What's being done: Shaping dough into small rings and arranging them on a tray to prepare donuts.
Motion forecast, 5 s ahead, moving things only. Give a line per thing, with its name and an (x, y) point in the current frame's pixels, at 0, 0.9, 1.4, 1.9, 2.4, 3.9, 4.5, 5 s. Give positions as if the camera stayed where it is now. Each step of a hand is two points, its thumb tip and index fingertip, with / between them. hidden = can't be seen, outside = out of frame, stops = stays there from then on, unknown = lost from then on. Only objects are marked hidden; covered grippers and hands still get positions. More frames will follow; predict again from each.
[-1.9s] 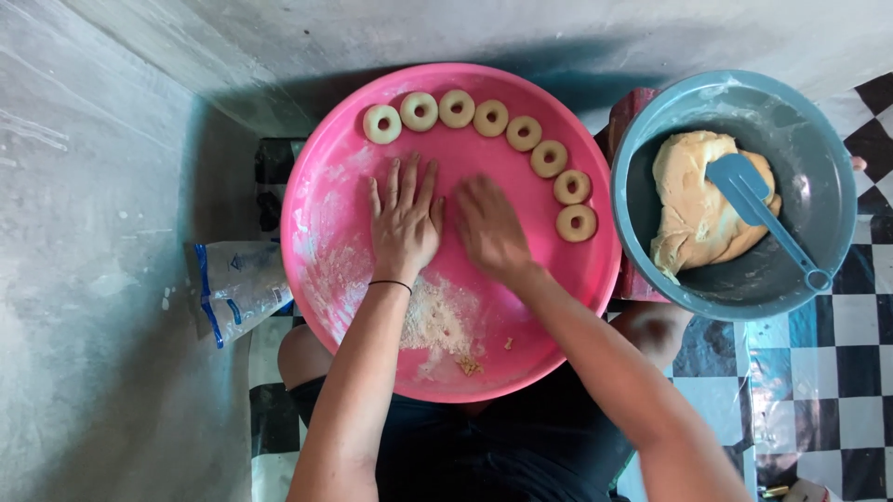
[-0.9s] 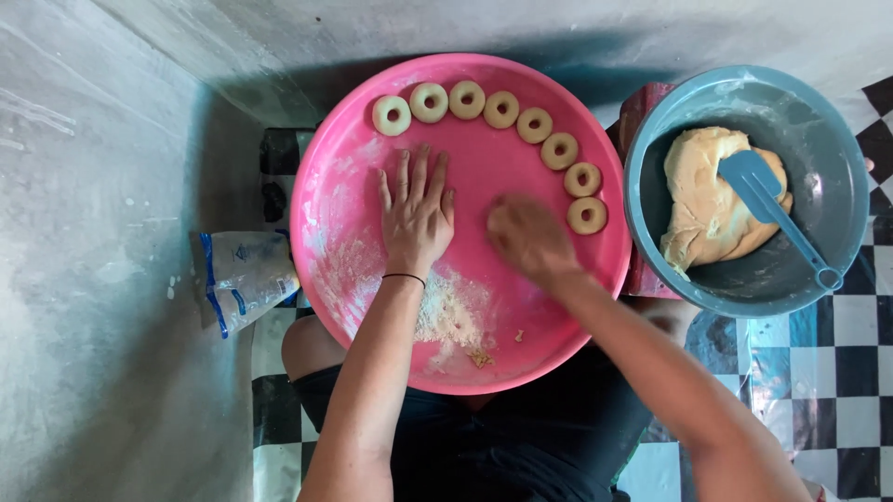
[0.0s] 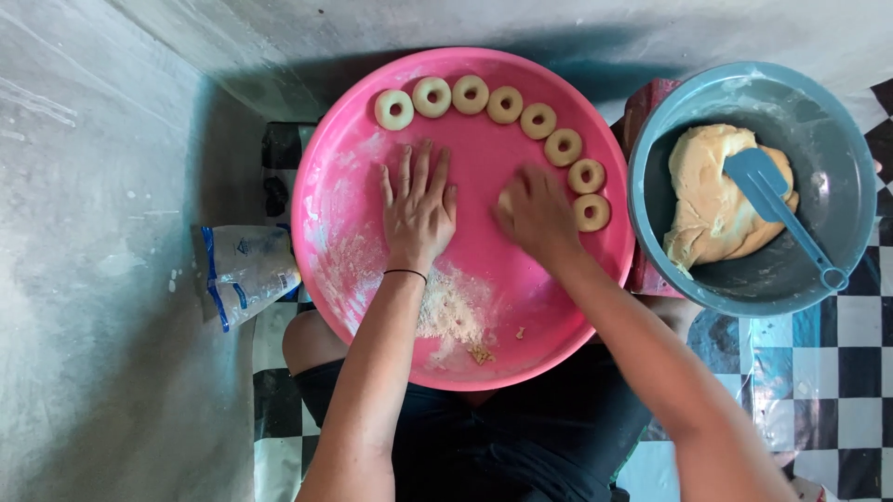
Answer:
small dough ball: (507, 202) hidden hidden hidden hidden (498, 221) hidden hidden
right hand: (496, 205)/(515, 181) (462, 195)/(477, 149) (458, 217)/(454, 179) (481, 231)/(471, 198) (487, 193)/(490, 167) (492, 214)/(498, 233) (477, 181)/(477, 157) (472, 223)/(459, 192)

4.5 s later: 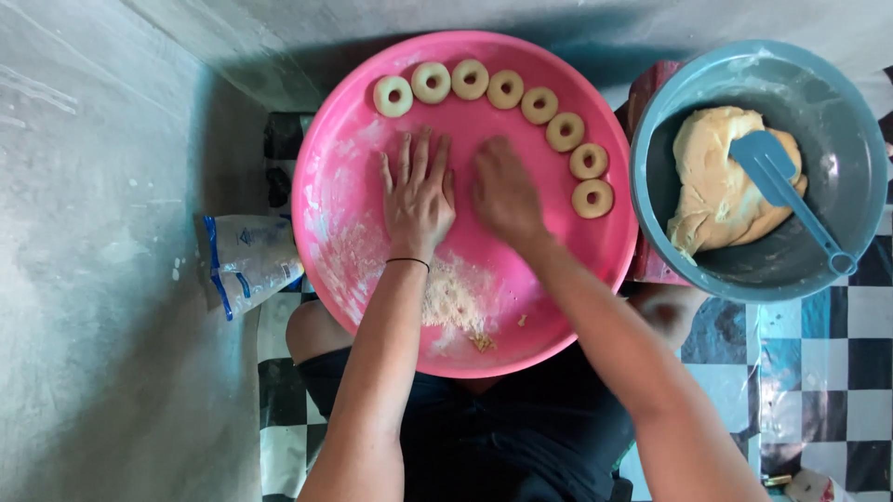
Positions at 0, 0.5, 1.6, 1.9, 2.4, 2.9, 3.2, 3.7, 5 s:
right hand: (476, 172)/(475, 148) (471, 215)/(458, 183) (469, 186)/(478, 152) (490, 175)/(510, 153) (509, 186)/(501, 155) (491, 212)/(489, 196) (474, 225)/(459, 196) (495, 222)/(485, 212) (483, 167)/(487, 144)

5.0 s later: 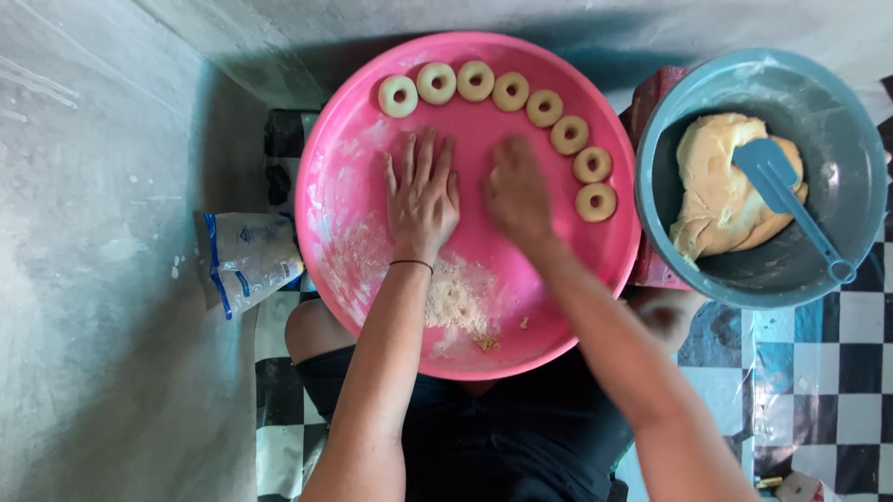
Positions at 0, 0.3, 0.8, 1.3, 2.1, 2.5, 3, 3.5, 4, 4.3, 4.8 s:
small dough ball: (498, 180) hidden hidden hidden hidden hidden (495, 210) (505, 200) (508, 178) hidden hidden
right hand: (485, 170)/(489, 148) (510, 203)/(506, 195) (462, 199)/(462, 163) (465, 226)/(461, 194) (475, 222)/(464, 192) (475, 215)/(467, 186) (479, 206)/(480, 198) (502, 198)/(509, 166) (495, 174)/(512, 152) (496, 225)/(488, 209) (472, 188)/(478, 155)

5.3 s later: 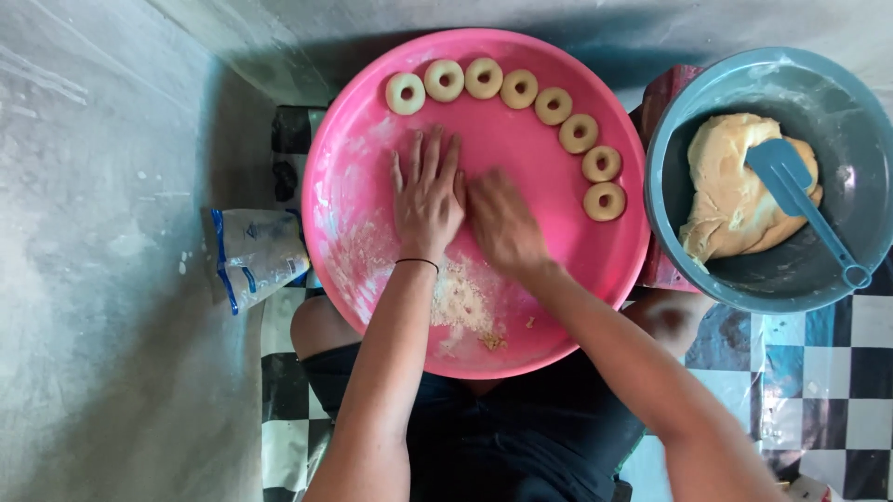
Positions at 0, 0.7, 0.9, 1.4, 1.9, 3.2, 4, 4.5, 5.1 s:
small dough ball: hidden hidden (498, 213) (512, 183) hidden (494, 195) (497, 183) (516, 213) (502, 201)
right hand: (464, 214)/(459, 181) (483, 178)/(485, 147) (488, 227)/(490, 206) (506, 179)/(521, 157) (483, 183)/(487, 156) (484, 210)/(481, 166) (490, 198)/(480, 170) (508, 224)/(512, 217) (485, 222)/(474, 187)

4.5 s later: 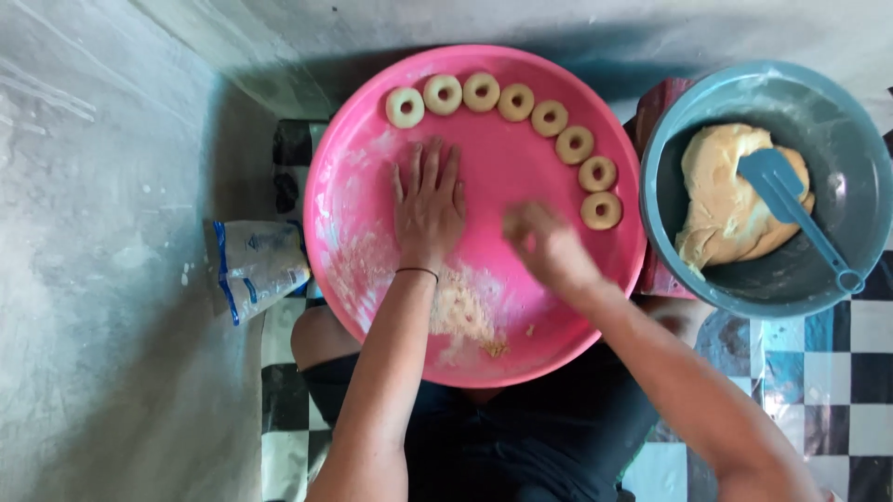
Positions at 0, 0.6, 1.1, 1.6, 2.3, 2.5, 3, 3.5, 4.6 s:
small dough ball: (513, 223) (500, 211) (489, 203) (503, 205) (524, 209) (531, 210) hidden hidden (498, 215)
right hand: (506, 235)/(510, 227) (483, 233)/(472, 199) (478, 221)/(481, 175) (504, 258)/(495, 234) (502, 245)/(484, 221) (524, 224)/(526, 191) (465, 172)/(474, 143) (477, 184)/(483, 149) (503, 229)/(501, 203)

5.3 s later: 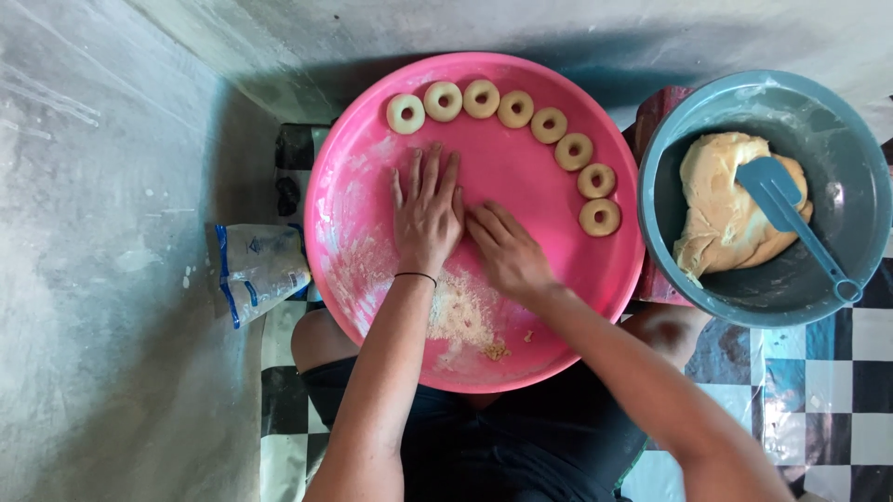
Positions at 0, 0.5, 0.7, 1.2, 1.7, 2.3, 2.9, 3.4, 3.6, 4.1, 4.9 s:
small dough ball: (515, 226) (529, 230) (578, 189) (467, 235) (491, 367) (502, 356) (514, 351) (519, 357) (531, 363) (524, 367) (511, 367)
left hand: (459, 188)/(456, 155) (468, 185)/(464, 150) (490, 150)/(494, 128) (435, 188)/(465, 204) (401, 273)/(469, 212) (444, 284)/(513, 233) (483, 286)/(534, 265) (474, 291)/(534, 255) (480, 294)/(549, 254) (502, 294)/(546, 255) (462, 300)/(530, 262)
right hand: (476, 245)/(468, 218) (519, 245)/(529, 205) (566, 211)/(598, 158) (564, 319)/(550, 306) (459, 414)/(456, 368) (485, 389)/(488, 317) (503, 374)/(537, 314) (499, 390)/(556, 323) (513, 385)/(575, 327) (518, 394)/(551, 338) (547, 433)/(600, 333)

